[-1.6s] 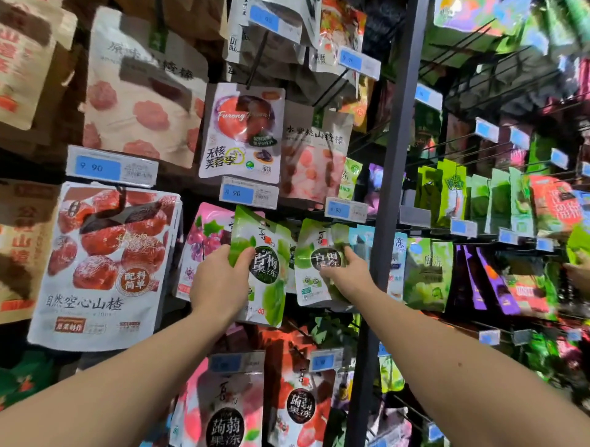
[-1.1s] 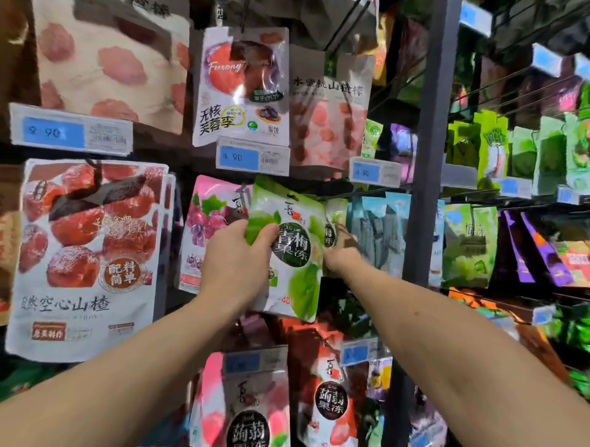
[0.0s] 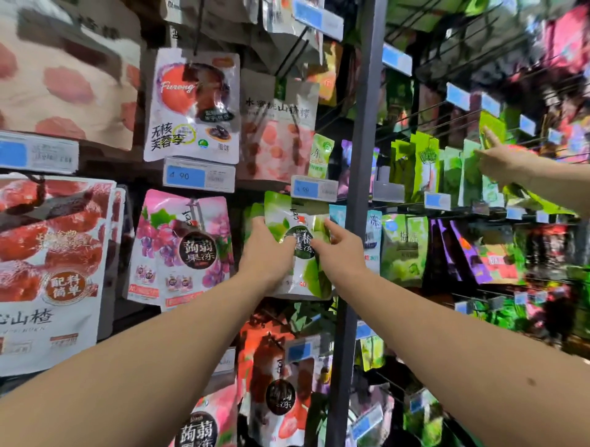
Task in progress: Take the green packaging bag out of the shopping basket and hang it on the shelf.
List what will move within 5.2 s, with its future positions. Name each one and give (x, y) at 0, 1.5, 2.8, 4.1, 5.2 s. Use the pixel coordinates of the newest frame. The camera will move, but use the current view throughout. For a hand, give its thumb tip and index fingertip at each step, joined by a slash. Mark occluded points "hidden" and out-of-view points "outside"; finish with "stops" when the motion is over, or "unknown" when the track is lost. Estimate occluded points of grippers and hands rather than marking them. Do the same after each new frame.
green plum jelly pouch: (297, 245) (280, 239) (256, 247) hidden hidden
left hand: (294, 235)/(276, 226) (276, 270)/(266, 232) (295, 317)/(287, 303) outside outside
right hand: (314, 236)/(325, 216) (288, 276)/(289, 262) (314, 327)/(315, 299) outside outside

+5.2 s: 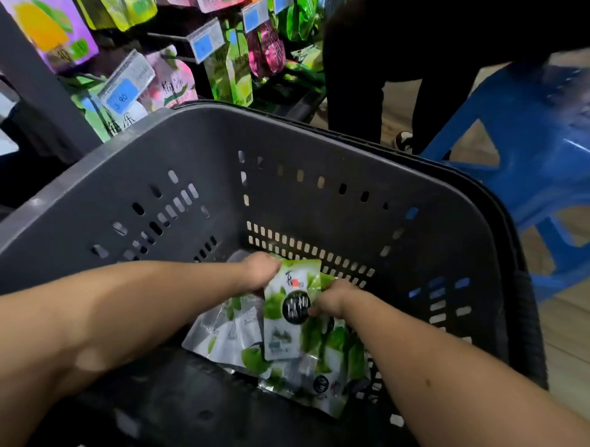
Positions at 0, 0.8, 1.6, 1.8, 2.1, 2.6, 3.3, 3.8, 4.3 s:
green plum jelly pouch: (293, 309) (323, 282) (319, 288) (307, 279) (274, 256) (268, 256) (242, 254) (241, 252) (215, 218)
green plum jelly pouch: (245, 324) (263, 302) (251, 300) (235, 284) (235, 252) (235, 268) hidden hidden hidden
green plum jelly pouch: hidden hidden hidden hidden hidden hidden (297, 298) (298, 290) (315, 245)
left hand: (277, 266)/(272, 274) (282, 344)/(271, 279) (242, 320)/(237, 282) (239, 264)/(242, 265) (248, 233)/(261, 246) (275, 255)/(267, 253) (246, 255)/(228, 257) (251, 255)/(231, 250) (228, 208)/(202, 213)
right hand: (309, 312)/(325, 296) (332, 283)/(353, 266) (332, 287)/(350, 266) (319, 275)/(325, 282) (286, 271)/(278, 272) (275, 274)/(277, 276) (298, 319)/(326, 296) (299, 306)/(314, 295) (305, 257)/(317, 250)

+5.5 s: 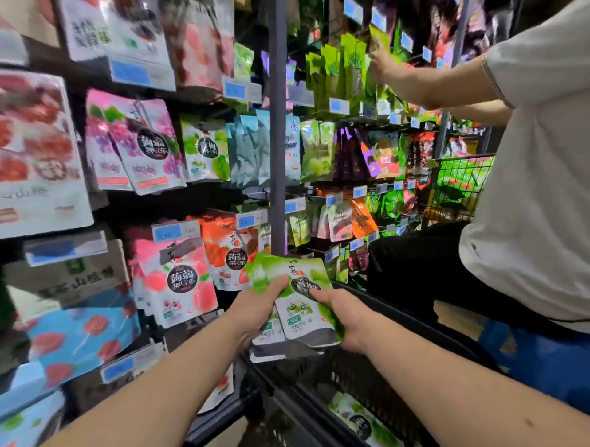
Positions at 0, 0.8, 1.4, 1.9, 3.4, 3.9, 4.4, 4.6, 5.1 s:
green plum jelly pouch: (266, 300) (170, 164) (201, 149) (200, 148) (181, 155) (188, 158) (224, 151) (237, 141) (238, 141)
green plum jelly pouch: (305, 300) (219, 175) (236, 146) (237, 130) (211, 147) (214, 131) hidden hidden hidden
left hand: (290, 274)/(278, 301) (188, 133)/(175, 176) (207, 118)/(199, 156) (189, 121)/(188, 149) (165, 129)/(162, 157) (171, 134)/(174, 161) (192, 129)/(190, 155) (179, 128)/(176, 154) (173, 131)/(179, 156)
right hand: (307, 294)/(300, 300) (214, 153)/(220, 184) (244, 136)/(254, 149) (247, 121)/(255, 131) (207, 165)/(225, 150) (220, 138)/(216, 147) (226, 160)/(238, 130) (239, 147)/(256, 121) (238, 146)/(255, 123)

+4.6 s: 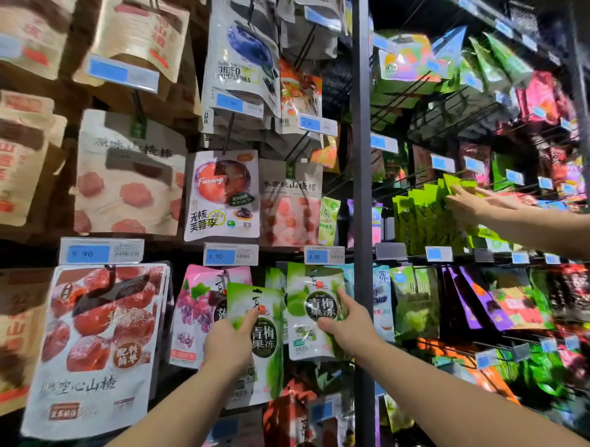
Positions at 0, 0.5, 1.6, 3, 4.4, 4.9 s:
green plum jelly pouch: (316, 311) (317, 309) (298, 304) hidden hidden hidden
green plum jelly pouch: (255, 344) (247, 348) (260, 332) (315, 311) (288, 302) (286, 301)
left hand: (254, 306)/(245, 340) (248, 310)/(249, 337) (257, 296)/(255, 324) (305, 310)/(293, 281) (278, 328)/(273, 290) (291, 332)/(291, 313)
right hand: (317, 321)/(338, 286) (317, 317)/(338, 286) (305, 298)/(303, 301) (330, 302)/(338, 279) (294, 321)/(305, 288) (313, 335)/(311, 318)

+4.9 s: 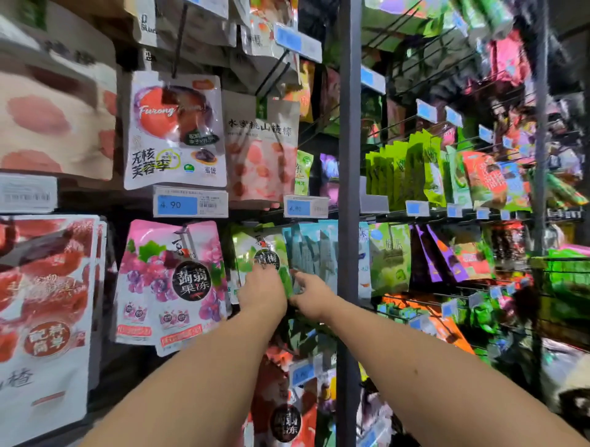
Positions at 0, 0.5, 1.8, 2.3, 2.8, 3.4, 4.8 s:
left hand: (268, 296)/(266, 275) (350, 433)/(342, 434) outside outside outside outside outside
right hand: (292, 297)/(288, 279) (398, 437)/(384, 415) outside outside outside outside outside

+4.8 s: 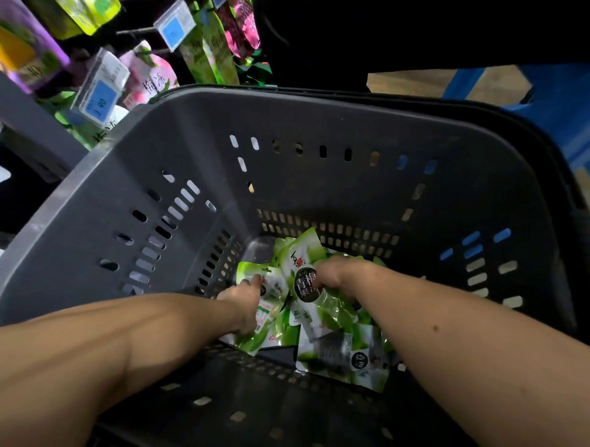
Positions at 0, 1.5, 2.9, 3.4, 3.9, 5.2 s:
green plum jelly pouch: (312, 284) (289, 265) (245, 253) (182, 195) (39, 301) hidden
green plum jelly pouch: hidden hidden (314, 286) (327, 226) (204, 226) hidden
left hand: (250, 321)/(257, 276) (297, 258)/(286, 263) (262, 247)/(239, 253) (205, 180)/(178, 196) (92, 150)/(146, 218) unknown
right hand: (318, 278)/(322, 270) (293, 265)/(304, 268) (319, 290)/(330, 271) (330, 202)/(328, 205) (220, 211)/(220, 210) unknown

